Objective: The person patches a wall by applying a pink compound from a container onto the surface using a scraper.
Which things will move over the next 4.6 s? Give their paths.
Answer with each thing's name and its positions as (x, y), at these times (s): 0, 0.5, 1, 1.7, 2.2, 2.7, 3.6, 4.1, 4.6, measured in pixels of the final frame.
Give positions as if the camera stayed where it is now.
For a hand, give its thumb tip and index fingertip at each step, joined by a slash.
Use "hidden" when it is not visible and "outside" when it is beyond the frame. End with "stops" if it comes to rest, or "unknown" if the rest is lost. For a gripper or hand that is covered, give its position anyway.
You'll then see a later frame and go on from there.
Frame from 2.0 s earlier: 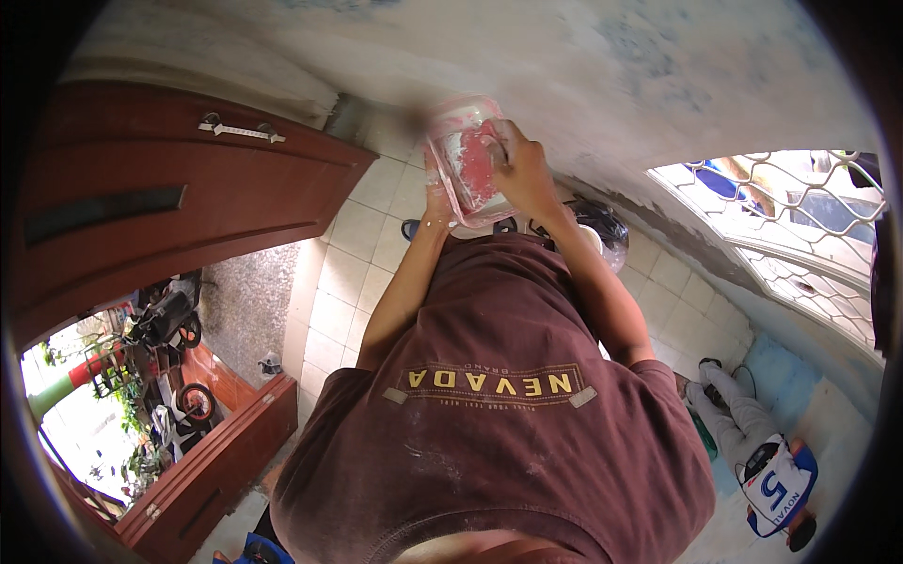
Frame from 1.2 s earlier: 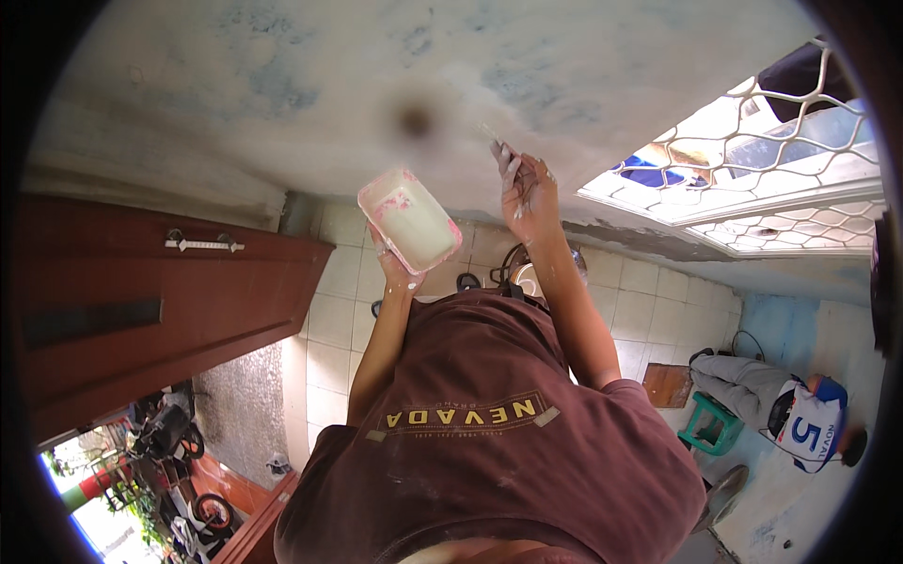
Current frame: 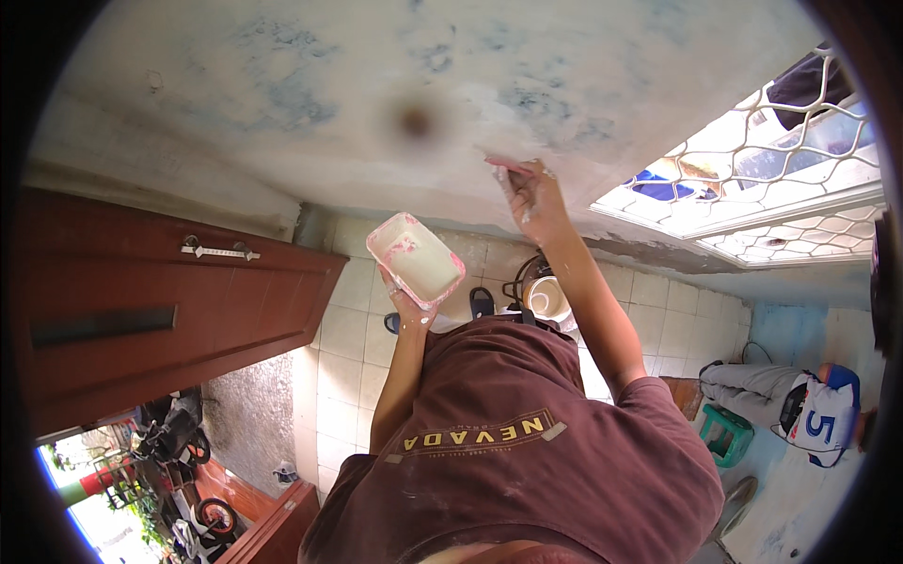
pink plastic tub: (415, 259) (408, 264) (409, 265) (425, 255) (419, 254) (409, 248) (382, 282) (360, 290) (342, 289)
red plastic scraper: (509, 165) (524, 141) (557, 160) (596, 132) (598, 194) (524, 109) (638, 177) (468, 138) (496, 71)
left hand: (381, 262)/(407, 241) (373, 270)/(401, 245) (375, 269)/(403, 247) (391, 254)/(419, 236) (385, 254)/(413, 237) (374, 245)/(410, 229) (334, 278)/(370, 251) (313, 290)/(345, 264) (295, 287)/(331, 262)
right hand: (526, 157)/(503, 154) (531, 138)/(505, 121) (559, 158)/(541, 140) (639, 169)/(618, 156) (603, 210)/(613, 205) (521, 131)/(538, 104) (611, 184)/(639, 167) (468, 157)/(473, 128) (486, 98)/(510, 70)

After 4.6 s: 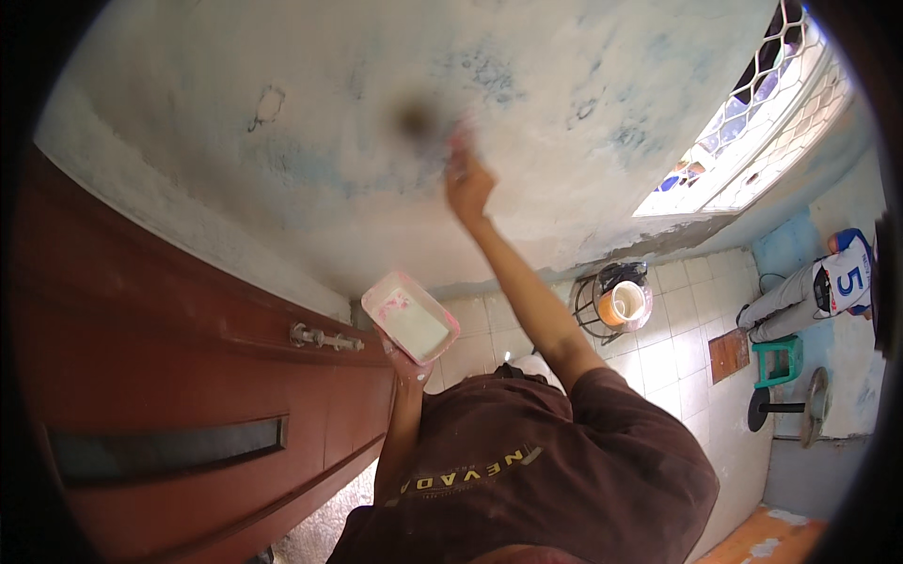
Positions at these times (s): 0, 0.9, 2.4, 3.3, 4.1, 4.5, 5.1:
pink plastic tub: (411, 319) (413, 320) (412, 347) (417, 348) (419, 317) (423, 325) (452, 312)
red plastic scraper: (461, 141) (406, 211) (411, 350) (448, 329) (482, 266) (518, 241) (551, 200)
left hand: (376, 325)/(397, 303) (379, 322)/(401, 298) (380, 355)/(401, 323) (379, 360)/(402, 335) (390, 332)/(405, 309) (403, 338)/(416, 315) (430, 324)/(447, 301)
right hand: (463, 159)/(469, 137) (415, 212)/(411, 190) (419, 351)/(422, 341) (457, 323)/(439, 324) (498, 263)/(494, 258) (521, 237)/(519, 235) (561, 205)/(554, 199)

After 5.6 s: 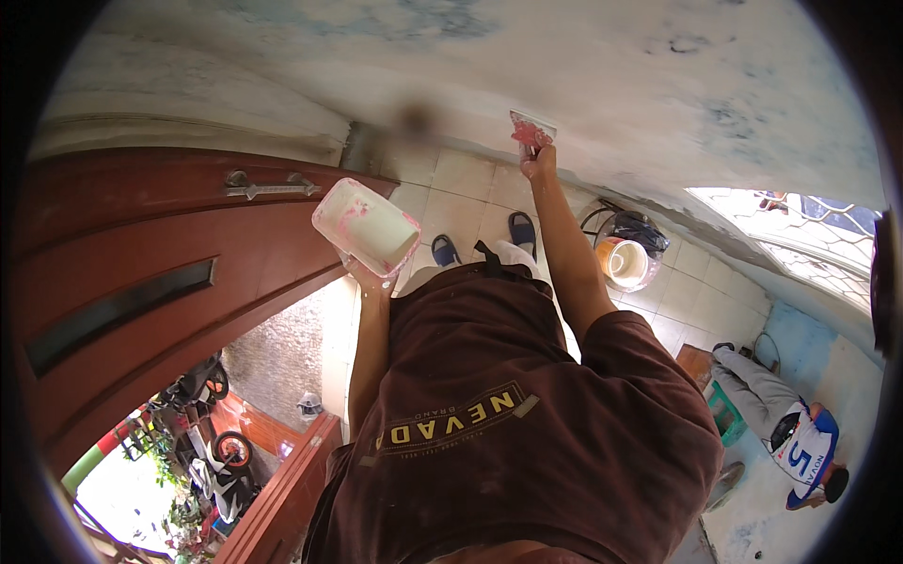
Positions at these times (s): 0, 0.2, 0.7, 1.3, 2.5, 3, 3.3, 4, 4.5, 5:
pink plastic tub: (367, 226) (371, 215) (410, 196) (415, 194) (466, 179) (459, 182) (470, 182) (471, 185) (484, 186) (479, 193)
red plastic scraper: (532, 133) (544, 120) (591, 149) (617, 131) (626, 166) (607, 141) (656, 138) (616, 139) (597, 167) (688, 154)
left hand: (339, 236)/(363, 209) (346, 222)/(372, 197) (376, 196)/(407, 179) (384, 197)/(413, 179) (434, 179)/(465, 162) (430, 187)/(460, 165) (441, 186)/(465, 166) (446, 188)/(468, 169) (458, 186)/(480, 168) (450, 195)/(473, 176)
right hand: (537, 131)/(539, 129) (554, 121)/(555, 117) (599, 157)/(598, 146) (628, 135)/(620, 126) (649, 169)/(643, 161) (616, 140)/(608, 134) (670, 155)/(667, 149) (627, 141)/(627, 138) (611, 168)/(602, 164) (701, 166)/(695, 160)

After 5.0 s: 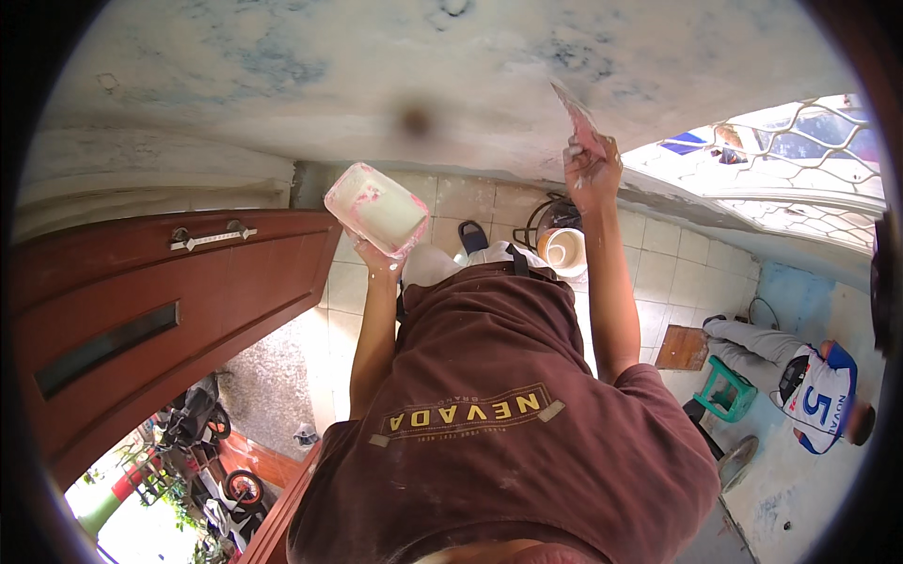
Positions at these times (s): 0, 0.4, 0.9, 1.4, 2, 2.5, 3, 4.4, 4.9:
pink plastic tub: (377, 210) (360, 229) (358, 226) (374, 210) (375, 220) (375, 218) (372, 228) (310, 253) (322, 290)
red plastic scraper: (581, 123) (485, 155) (538, 115) (518, 146) (514, 168) (529, 133) (509, 161) (301, 257) (307, 309)
left hand: (349, 217)/(369, 195) (336, 239)/(353, 215) (336, 237)/(355, 212) (344, 217)/(366, 194) (343, 231)/(370, 204) (345, 226)/(370, 202) (345, 235)/(366, 214) (280, 262)/(296, 231) (285, 292)/(314, 265)
right hand: (600, 132)/(589, 127) (492, 152)/(485, 148) (557, 127)/(539, 114) (519, 144)/(517, 138) (519, 169)/(521, 162) (543, 144)/(545, 137) (510, 163)/(507, 154) (311, 268)/(309, 242) (308, 314)/(315, 298)

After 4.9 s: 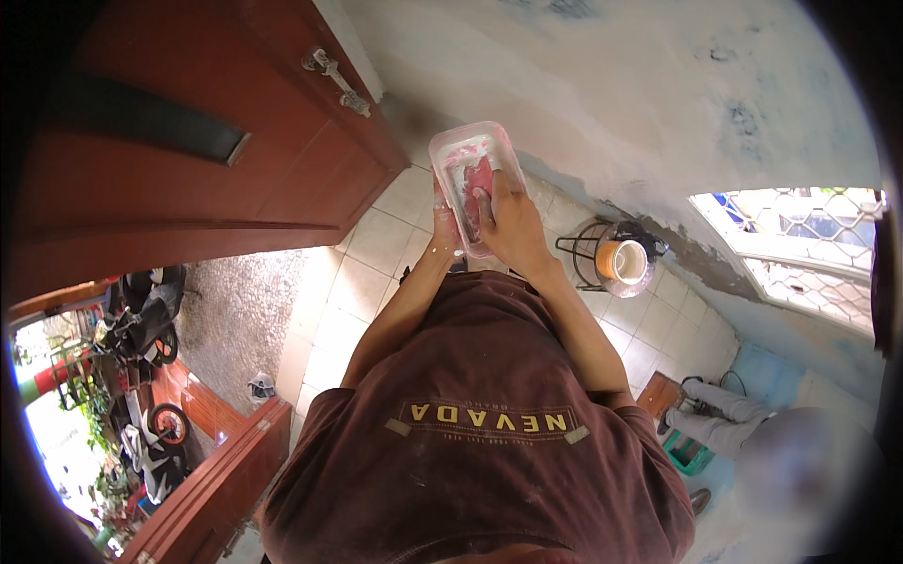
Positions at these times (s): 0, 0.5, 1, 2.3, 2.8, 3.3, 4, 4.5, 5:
pink plastic tub: (476, 186) (488, 206) (497, 195) (472, 200) (473, 198) (491, 199) (485, 195) (486, 198) (477, 203)
red plastic scraper: (478, 189) (528, 204) (501, 192) (484, 190) (509, 186) (492, 189) (508, 195) (497, 199) (502, 201)
left hand: (428, 171)/(475, 159) (440, 182)/(491, 172) (450, 173)/(495, 162) (429, 186)/(473, 168) (429, 182)/(477, 165) (451, 181)/(485, 168) (442, 178)/(483, 163) (445, 181)/(489, 169) (443, 191)/(482, 177)
right hand: (480, 194)/(494, 182) (525, 213)/(542, 202) (506, 202)/(515, 188) (490, 206)/(498, 190) (511, 192)/(522, 187) (497, 202)/(506, 189) (509, 208)/(515, 200) (504, 211)/(515, 199) (503, 215)/(516, 204)

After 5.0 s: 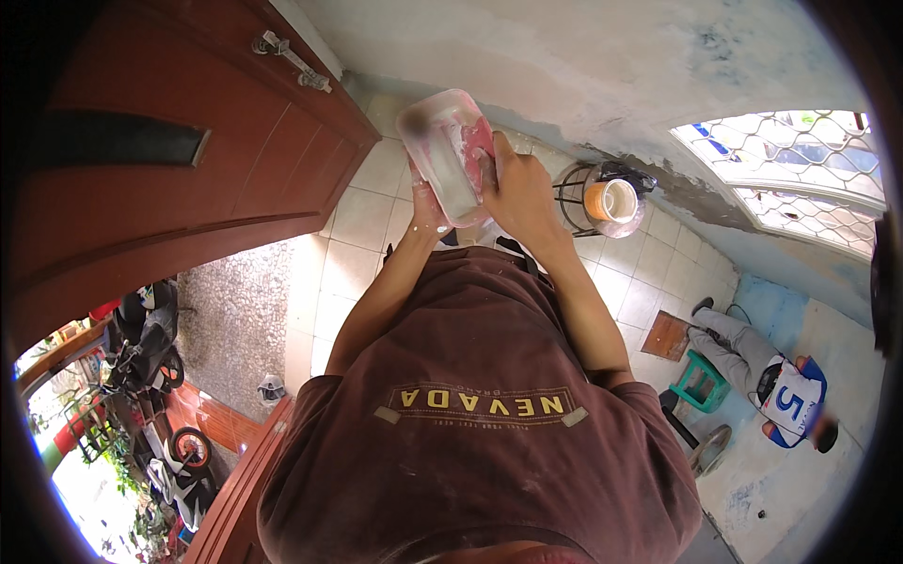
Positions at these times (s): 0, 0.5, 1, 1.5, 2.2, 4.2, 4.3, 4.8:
pink plastic tub: (451, 158) (450, 162) (466, 155) (487, 136) (493, 136) (406, 140) (393, 133) (350, 95)
red plastic scraper: (477, 149) (459, 163) (505, 145) (544, 114) (547, 125) (529, 85) (521, 81) (557, 43)
left hand: (413, 151)/(453, 131) (404, 155)/(451, 137) (415, 140)/(468, 134) (435, 118)/(483, 109) (443, 114)/(493, 106) (382, 143)/(405, 125) (369, 136)/(392, 121) (329, 93)/(355, 91)
right hand: (481, 164)/(492, 150) (463, 171)/(474, 163) (518, 138)/(516, 135) (543, 131)/(546, 127) (553, 125)/(572, 108) (532, 85)/(529, 87) (522, 81)/(519, 81) (563, 49)/(564, 49)

